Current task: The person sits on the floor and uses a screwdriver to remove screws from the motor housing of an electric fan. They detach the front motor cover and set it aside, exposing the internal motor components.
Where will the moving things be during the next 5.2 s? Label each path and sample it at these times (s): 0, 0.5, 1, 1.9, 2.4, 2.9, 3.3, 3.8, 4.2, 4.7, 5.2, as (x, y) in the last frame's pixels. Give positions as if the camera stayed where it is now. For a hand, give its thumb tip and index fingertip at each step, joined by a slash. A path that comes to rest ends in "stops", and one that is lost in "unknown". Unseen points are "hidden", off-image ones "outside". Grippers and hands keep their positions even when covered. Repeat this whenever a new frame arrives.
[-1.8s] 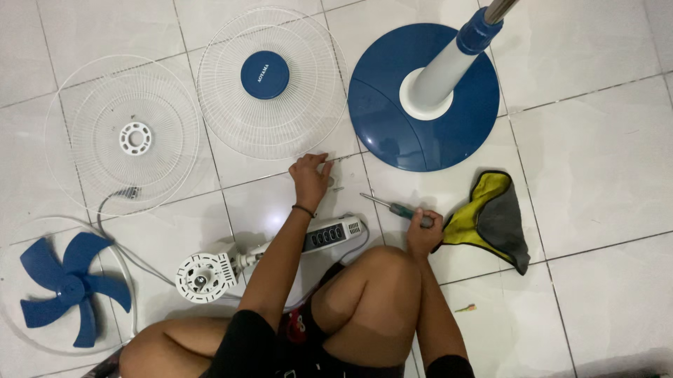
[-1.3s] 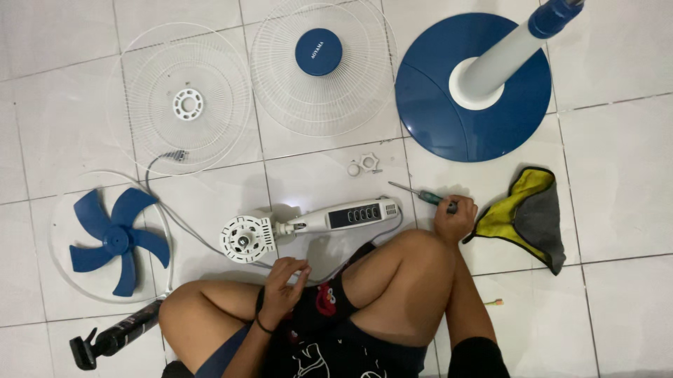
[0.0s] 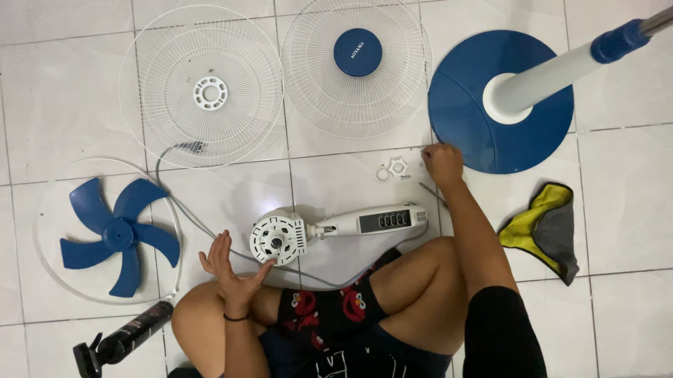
white fan motor housing with control column: (326, 229) (326, 229) (307, 230) (325, 232) (329, 230) (336, 225) (336, 227) (336, 224) (333, 229) (324, 232) (334, 230)
left hand: (274, 260)/(227, 237) (292, 259)/(247, 221) (287, 255)/(238, 219) (291, 257)/(254, 219) (292, 257)/(260, 216) (296, 252)/(268, 217) (295, 254)/(270, 221) (295, 254)/(268, 222) (292, 255)/(267, 224) (294, 258)/(268, 218) (297, 256)/(250, 218)
right hand: (425, 155)/(426, 153) (417, 167)/(420, 163) (288, 263)/(287, 223) (248, 205)/(267, 214) (258, 200)/(272, 211) (242, 223)/(259, 216) (255, 223)/(267, 219) (241, 233)/(255, 224) (256, 231)/(264, 225) (241, 215)/(257, 215) (259, 202)/(277, 208)

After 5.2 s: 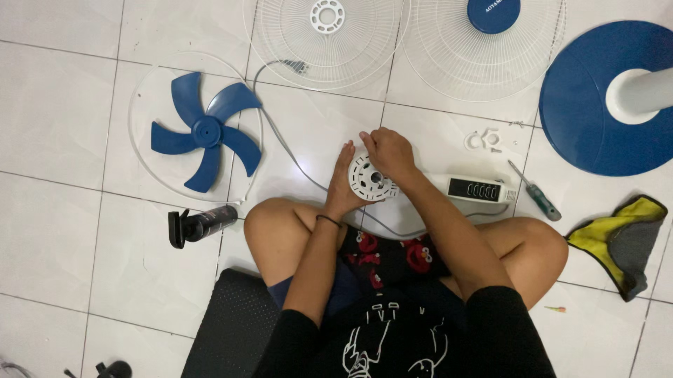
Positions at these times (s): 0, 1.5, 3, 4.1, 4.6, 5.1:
green-handled screwdriver: (534, 191) (534, 191) (534, 191) (539, 204) (370, 217) (393, 230)
left hand: (380, 197)/(351, 147) (381, 199)/(363, 153) (383, 184)/(353, 169) (339, 196)/(333, 180) (351, 191)/(365, 194) (299, 209)/(309, 198)
right hand: (362, 134)/(373, 146) (385, 136)/(389, 158) (429, 188)/(434, 171) (539, 221)/(549, 203) (377, 233)/(377, 219) (394, 239)/(396, 225)

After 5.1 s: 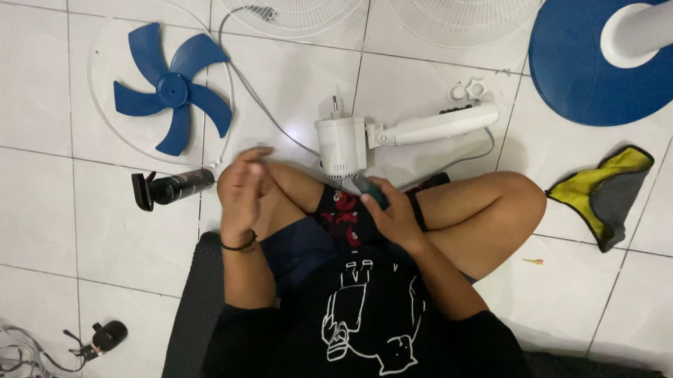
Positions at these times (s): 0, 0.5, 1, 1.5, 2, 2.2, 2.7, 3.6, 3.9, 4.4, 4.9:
green-handled screwdriver: (365, 188) (380, 201) (382, 202) (382, 209) (384, 171) (382, 164) (373, 165) (374, 157) (369, 154) (369, 149) (362, 162)
left hand: (258, 167)/(269, 156) (333, 197)/(350, 184) (351, 205)/(361, 190) (362, 212)/(373, 198) (349, 139)/(306, 118) (351, 139)/(310, 122) (358, 141)/(311, 123) stops
right hand: (364, 196)/(365, 182) (380, 214)/(382, 188) (387, 213)/(388, 189) (382, 223)/(385, 199) (382, 183)/(385, 159) (383, 186)/(383, 162) (374, 187)/(377, 163) (377, 170)/(377, 148) (369, 173)/(372, 150) (371, 167)/(372, 144) (365, 180)/(365, 156)

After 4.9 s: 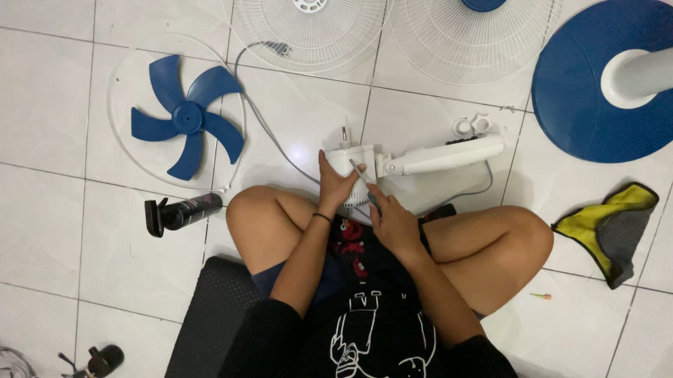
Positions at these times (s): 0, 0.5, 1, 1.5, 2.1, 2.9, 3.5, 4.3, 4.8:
green-handled screwdriver: (368, 191) (366, 180) (370, 179) (436, 183) (406, 133) (404, 140) (384, 119) (434, 161) (396, 193)
round white slotted motor cover: (348, 150) (352, 151) (351, 149) (354, 151) (353, 161) (348, 187) (354, 167) (358, 171) (353, 164)
left hand: (363, 167)/(318, 152) (358, 171)/(323, 153) (360, 171)/(322, 150) (363, 169)/(354, 160) (363, 190)/(337, 144) (358, 198)/(342, 155) (362, 194)/(336, 145) (363, 199)/(344, 147) (363, 188)/(349, 164)
right hand: (371, 208)/(371, 185) (369, 199)/(368, 179) (371, 188)/(369, 170) (436, 190)/(447, 175) (417, 145)/(411, 129) (318, 173)/(324, 168) (365, 120)/(364, 116) (425, 157)/(425, 150) (387, 203)/(392, 179)

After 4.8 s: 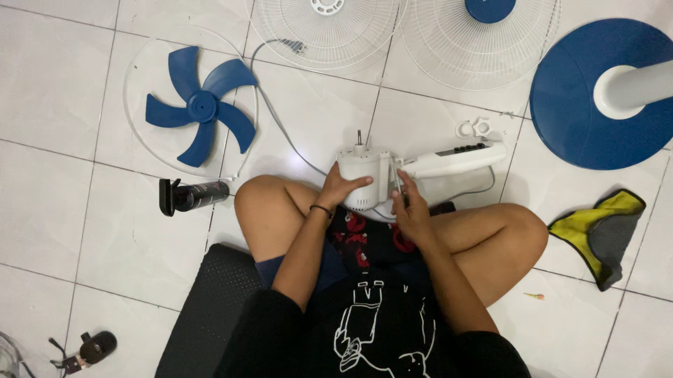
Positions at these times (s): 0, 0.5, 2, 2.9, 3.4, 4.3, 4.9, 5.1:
green-handled screwdriver: (401, 187) (379, 194) (375, 193) (371, 191) (360, 186) (373, 192) (376, 201) (401, 162)
white fan motor housing with control column: (410, 168) (411, 170) (410, 166) (414, 166) (416, 165) (416, 167) (420, 167) (434, 172)
round white slotted motor cover: (362, 155) (365, 154) (364, 152) (367, 154) (371, 155) (372, 158) (374, 158) (389, 99)
left hand: (371, 179)/(356, 157) (354, 175)/(362, 162) (359, 172)/(366, 166) (362, 172)/(366, 166) (367, 176)/(370, 166) (370, 188)/(363, 158) (372, 188)/(366, 165) (384, 215)/(377, 170)
right hand: (394, 194)/(399, 171) (370, 202)/(371, 175) (366, 187)/(372, 166) (362, 194)/(363, 172) (357, 193)/(361, 170) (368, 197)/(363, 174) (369, 198)/(370, 175) (389, 164)/(392, 137)

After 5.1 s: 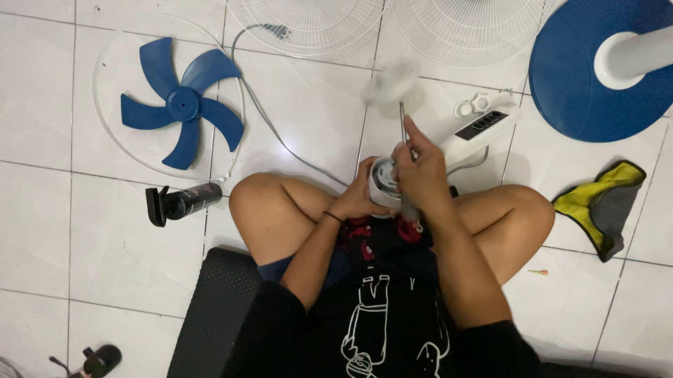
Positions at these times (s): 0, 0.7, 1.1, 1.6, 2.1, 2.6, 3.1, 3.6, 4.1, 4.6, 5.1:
green-handled screwdriver: (407, 150) (436, 143) (413, 111) (393, 89) (399, 113) stops
white fan motor housing with control column: (440, 155) (425, 154) (420, 149) (420, 143) (425, 146) (420, 146) (420, 146) (422, 150) (421, 151) (426, 152) (431, 157)
round white slotted motor cover: (391, 83) outside outside hidden hidden hidden hidden hidden hidden hidden hidden
left hand: (391, 205)/(379, 158) (370, 192)/(383, 140) (383, 194)/(374, 134) (381, 183)/(374, 128) (378, 181)/(371, 131) (385, 176)/(364, 124) (379, 169)/(361, 125) (377, 171)/(363, 127) (377, 170)/(353, 121) (375, 177)/(349, 121) (373, 184)/(353, 128)
right hand: (396, 154)/(397, 124) (430, 158)/(434, 128) (416, 125)/(410, 97) (403, 107)/(393, 85) (447, 155)/(427, 129) (421, 158)/(424, 136) (422, 157)/(427, 135) (425, 158)/(430, 135) (426, 157)/(431, 134) (427, 157)/(434, 135) (429, 161)/(435, 140)

